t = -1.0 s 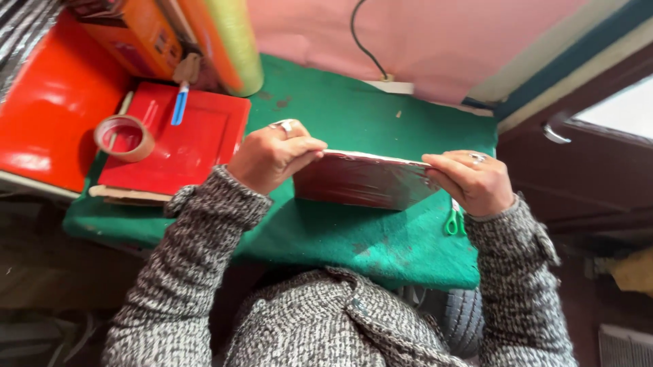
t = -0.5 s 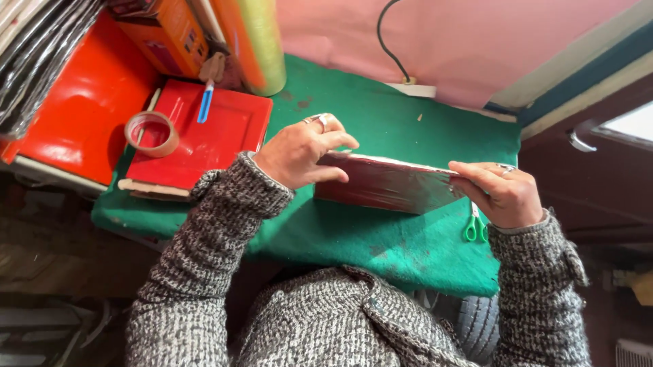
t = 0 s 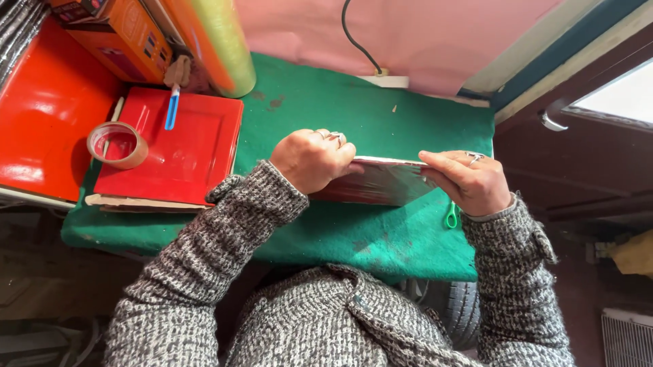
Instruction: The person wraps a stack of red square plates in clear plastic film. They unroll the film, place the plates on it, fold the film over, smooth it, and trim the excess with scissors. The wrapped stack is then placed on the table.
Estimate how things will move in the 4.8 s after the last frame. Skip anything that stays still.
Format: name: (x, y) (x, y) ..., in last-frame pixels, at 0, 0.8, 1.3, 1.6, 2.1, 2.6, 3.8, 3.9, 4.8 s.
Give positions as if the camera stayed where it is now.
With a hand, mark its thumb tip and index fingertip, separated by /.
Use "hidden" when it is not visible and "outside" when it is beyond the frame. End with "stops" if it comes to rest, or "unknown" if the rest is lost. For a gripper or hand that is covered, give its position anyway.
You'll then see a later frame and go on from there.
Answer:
film-wrapped red square plates: (371, 182) (387, 186) (391, 180) (389, 176) (347, 183) (343, 182) (321, 160) (319, 162) (318, 154)
left hand: (363, 169)/(336, 160) (352, 162)/(332, 158) (351, 163)/(328, 155) (353, 163)/(330, 152) (309, 161)/(298, 142) (312, 168)/(302, 157) (290, 132)/(271, 109) (308, 139)/(288, 109) (323, 156)/(305, 121)
right hand: (426, 174)/(425, 154) (352, 154)/(375, 94) (387, 209)/(424, 178) (443, 142)/(447, 118) (441, 147)/(453, 169) (452, 152)/(464, 174) (359, 124)/(372, 109) (340, 135)/(351, 101) (322, 162)/(330, 124)

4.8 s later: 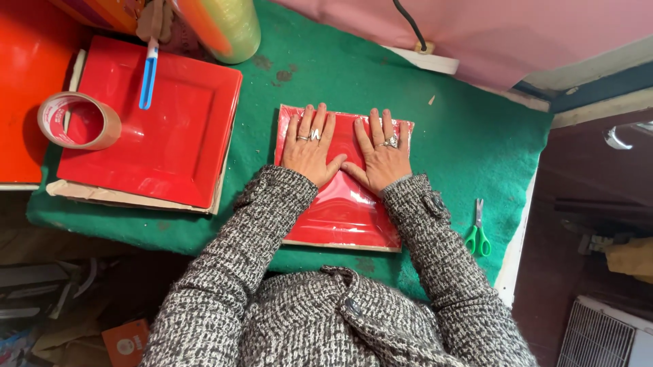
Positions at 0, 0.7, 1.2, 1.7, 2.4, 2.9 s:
film-wrapped red square plates: (343, 177) (343, 177) (343, 177) (343, 177) (341, 158) outside
left hand: (343, 158)/(329, 111) (343, 157)/(331, 112) (344, 159)/(334, 113) (328, 218)/(319, 176) (274, 163)/(269, 148) outside
right hand: (341, 166)/(359, 120) (341, 166)/(358, 118) (344, 167)/(359, 120) (341, 224)/(354, 176) (402, 179)/(402, 166) outside

